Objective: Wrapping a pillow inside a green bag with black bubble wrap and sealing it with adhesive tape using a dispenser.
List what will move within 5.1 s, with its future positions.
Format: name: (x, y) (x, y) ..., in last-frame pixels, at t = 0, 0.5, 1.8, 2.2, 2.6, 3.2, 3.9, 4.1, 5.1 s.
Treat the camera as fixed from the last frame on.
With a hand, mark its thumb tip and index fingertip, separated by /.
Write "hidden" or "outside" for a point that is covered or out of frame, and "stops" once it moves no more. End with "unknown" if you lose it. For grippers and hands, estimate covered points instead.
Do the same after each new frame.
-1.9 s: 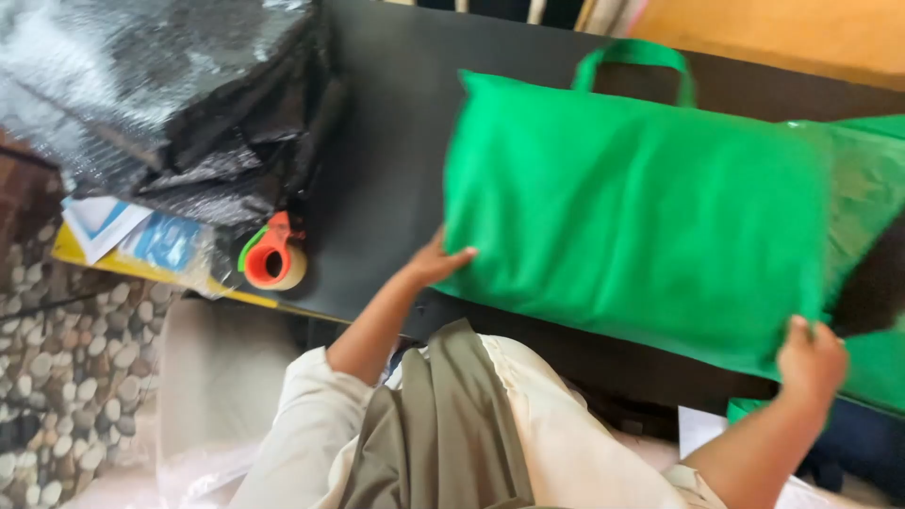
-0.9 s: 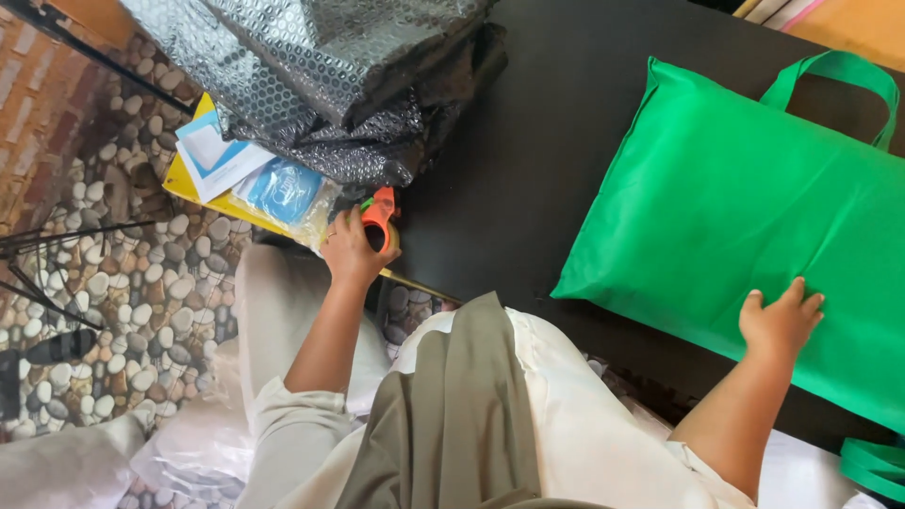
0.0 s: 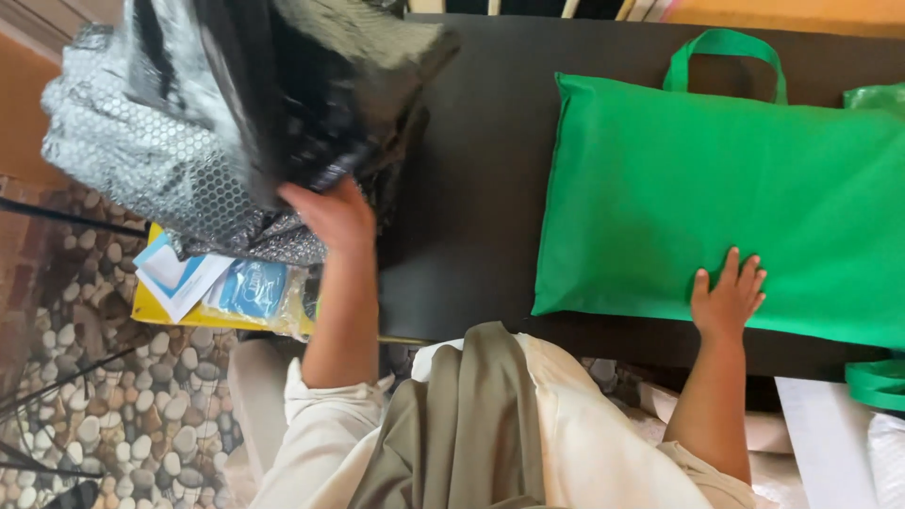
green bag with pillow inside: (728, 212) (728, 212) (728, 212) (728, 212) (725, 208) (864, 216) outside outside (840, 216)
black bubble wrap sheet: (290, 85) (491, 124) (412, 197) (434, 192) (430, 187) (443, 178) (536, 163) (608, 179) (593, 181)
left hand: (334, 167)/(283, 172) (509, 258)/(496, 237) (361, 268)/(314, 237) (539, 268)/(519, 226) (565, 262)/(521, 217) (599, 277)/(573, 230) (694, 238)/(680, 204) (800, 229)/(769, 192) (534, 184)/(516, 177)
right hand: (703, 273)/(737, 251) (684, 250)/(718, 227) (566, 286)/(573, 278) (708, 289)/(724, 292) (776, 257)/(714, 290) outside outside outside (888, 288)/(856, 284)

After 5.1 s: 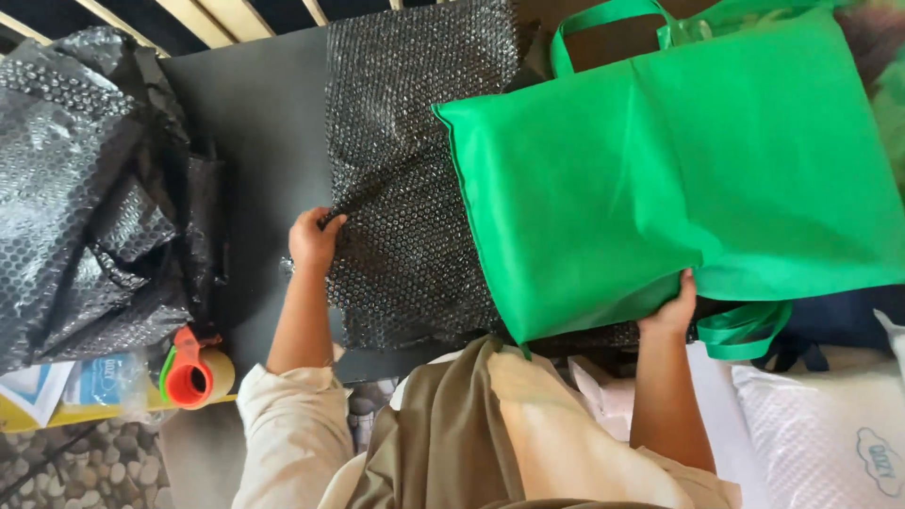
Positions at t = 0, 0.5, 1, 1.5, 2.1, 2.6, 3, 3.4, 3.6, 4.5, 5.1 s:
green bag with pillow inside: (672, 177) (688, 183) (516, 170) (434, 195) (308, 203) (387, 226) (395, 217) (565, 157) (612, 159) (753, 167) (785, 164)
black bubble wrap sheet: (410, 198) (338, 223) (212, 235) (370, 342) (659, 157) (688, 163) (710, 167) (710, 167) (710, 167) (510, 177) (521, 180)
left hand: (345, 217)/(327, 213) (206, 247)/(190, 246) (294, 285)/(282, 242) (281, 263)/(286, 264) (257, 275)/(269, 275) (229, 312)/(242, 312) (267, 300)/(258, 295) (371, 277)/(372, 255) (513, 205)/(498, 180) (469, 194)/(447, 188) (441, 195)/(432, 200)
right hand: (688, 259)/(673, 255) (745, 250)/(733, 220) (495, 278)/(498, 272) (546, 218)/(555, 219) (794, 130)/(815, 139) unknown

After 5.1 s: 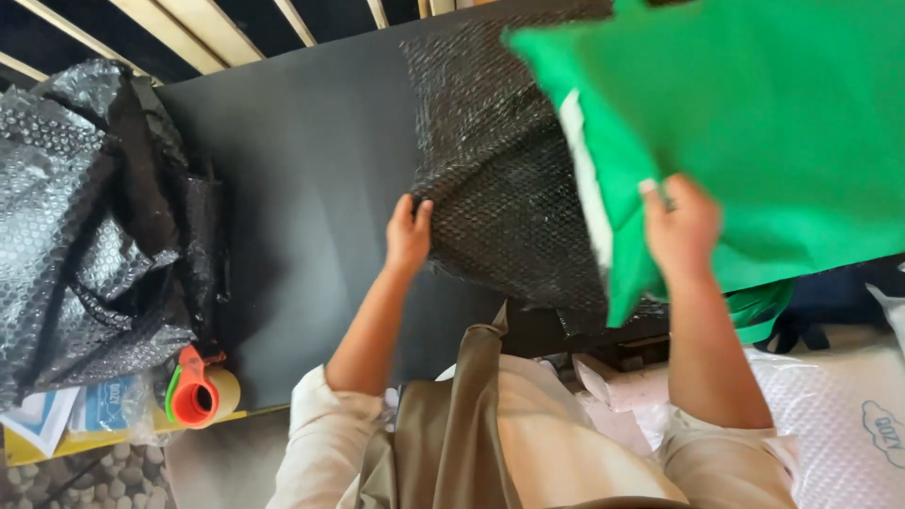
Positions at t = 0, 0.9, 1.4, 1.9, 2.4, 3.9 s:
green bag with pillow inside: (756, 148) (691, 134) (543, 202) (539, 196) (448, 201) (533, 216)
black bubble wrap sheet: (502, 184) (439, 256) (310, 290) (306, 297) (306, 297) (793, 166)
left hand: (425, 204)/(417, 210) (266, 372)/(240, 366) (173, 339)/(168, 371) (412, 273)/(386, 266) (303, 257)/(283, 262) (375, 294)/(378, 297)
right hand: (648, 185)/(670, 210) (662, 175)/(695, 223) (449, 273)/(447, 254) (714, 183)/(734, 192) (646, 206)/(660, 202) (895, 129)/(900, 146)

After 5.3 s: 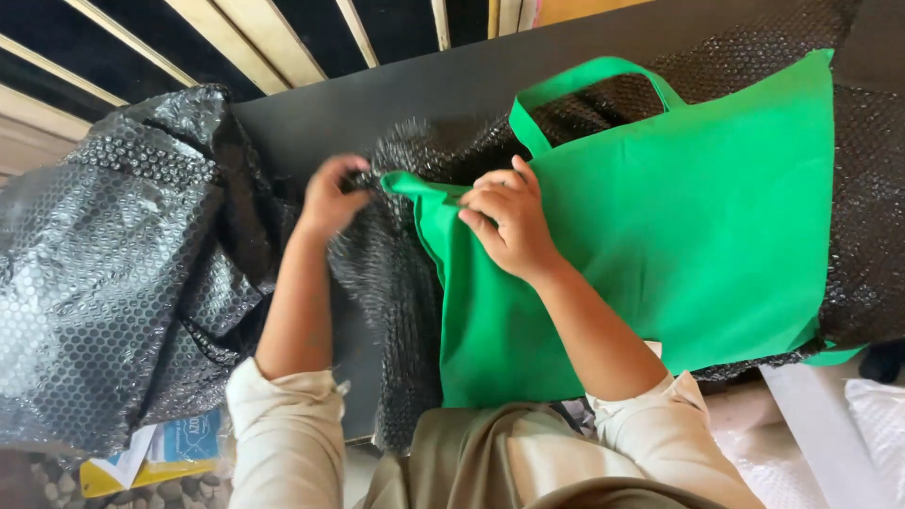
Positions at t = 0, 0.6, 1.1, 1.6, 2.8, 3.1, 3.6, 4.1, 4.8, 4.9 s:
green bag with pillow inside: (636, 240) (607, 235) (608, 232) (597, 234) (565, 228) (594, 225) (619, 230) (612, 236) (596, 232) (596, 236)
black bubble wrap sheet: (410, 269) (851, 156) (851, 156) (851, 156) (851, 156) (851, 156) (851, 156) (373, 266) (366, 277) (364, 273)
left hand: (374, 198)/(370, 165) (438, 290)/(412, 264) (465, 287)/(426, 259) (459, 281)/(408, 267) (418, 285)/(395, 279) (428, 284)/(397, 272) (407, 295)/(414, 291) (368, 351)/(346, 350) (365, 353)/(336, 342) (352, 351)/(329, 345)
right hand: (459, 208)/(471, 213) (646, 188)/(668, 163) (812, 217)/(812, 221) (800, 199)/(788, 206) (767, 142)/(772, 127) (735, 197)/(739, 182) (770, 203)/(811, 171) (508, 382)/(472, 343) (482, 340)/(473, 332) (482, 348)/(476, 335)

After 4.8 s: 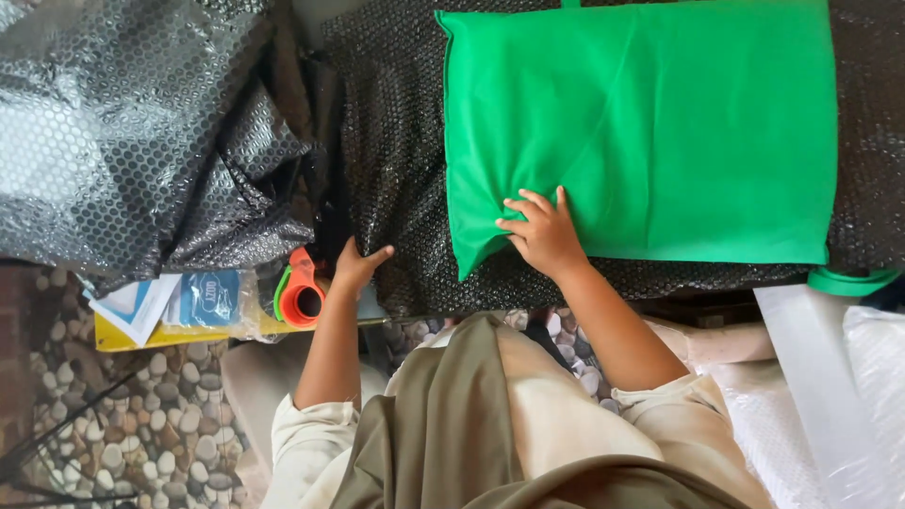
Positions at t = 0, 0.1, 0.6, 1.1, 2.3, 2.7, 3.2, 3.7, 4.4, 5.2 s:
green bag with pillow inside: (639, 134) (639, 137) (647, 139) (717, 123) (717, 123) (717, 123) (717, 123) (680, 110) (679, 87) (666, 90)
black bubble wrap sheet: (396, 170) (395, 163) (401, 169) (467, 159) (504, 125) (507, 120) outside stops
left hand: (389, 240)/(359, 233) (379, 232)/(353, 232) (359, 224)/(358, 212) (514, 195)/(511, 173) (566, 193)/(573, 171) (596, 219)/(578, 171) (603, 225)/(581, 173) (594, 232)/(570, 169) (602, 221)/(598, 161) (600, 226)/(589, 164)
right hand: (508, 237)/(501, 227) (507, 244)/(504, 230) (520, 248)/(519, 243) (549, 198)/(534, 187) (552, 58)/(571, 68) (550, 112)/(602, 43) (813, 155)/(874, 138) (824, 120)/(815, 143) (820, 130)/(798, 165) outside

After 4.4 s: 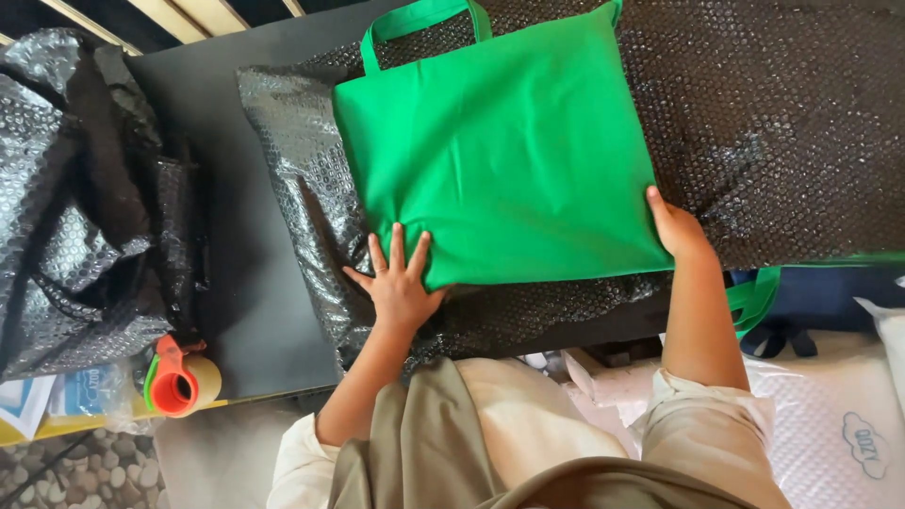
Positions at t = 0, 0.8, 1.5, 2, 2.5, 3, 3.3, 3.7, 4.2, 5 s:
green bag with pillow inside: (495, 158) (367, 106) stops
black bubble wrap sheet: (735, 141) (735, 141) (757, 164) (587, 184) (534, 199) (487, 176) (471, 181) (495, 219) (469, 228) (453, 191)
left hand: (447, 291)/(429, 235) (442, 298)/(420, 239) (440, 301)/(421, 239) (388, 249)/(401, 218) (433, 239)/(401, 211) (375, 239)/(366, 225) (348, 238)/(347, 234) (356, 242)/(353, 244) (361, 271)/(359, 265) (325, 265)/(317, 263)
right hand: (648, 186)/(651, 212) (801, 219)/(881, 251) (862, 230)/(879, 233) (518, 335)/(523, 333) (462, 340)/(479, 337) (452, 344)/(458, 334) (561, 322)/(539, 273) (626, 331)/(620, 321) (599, 229)/(602, 207) (397, 34)/(400, 37)

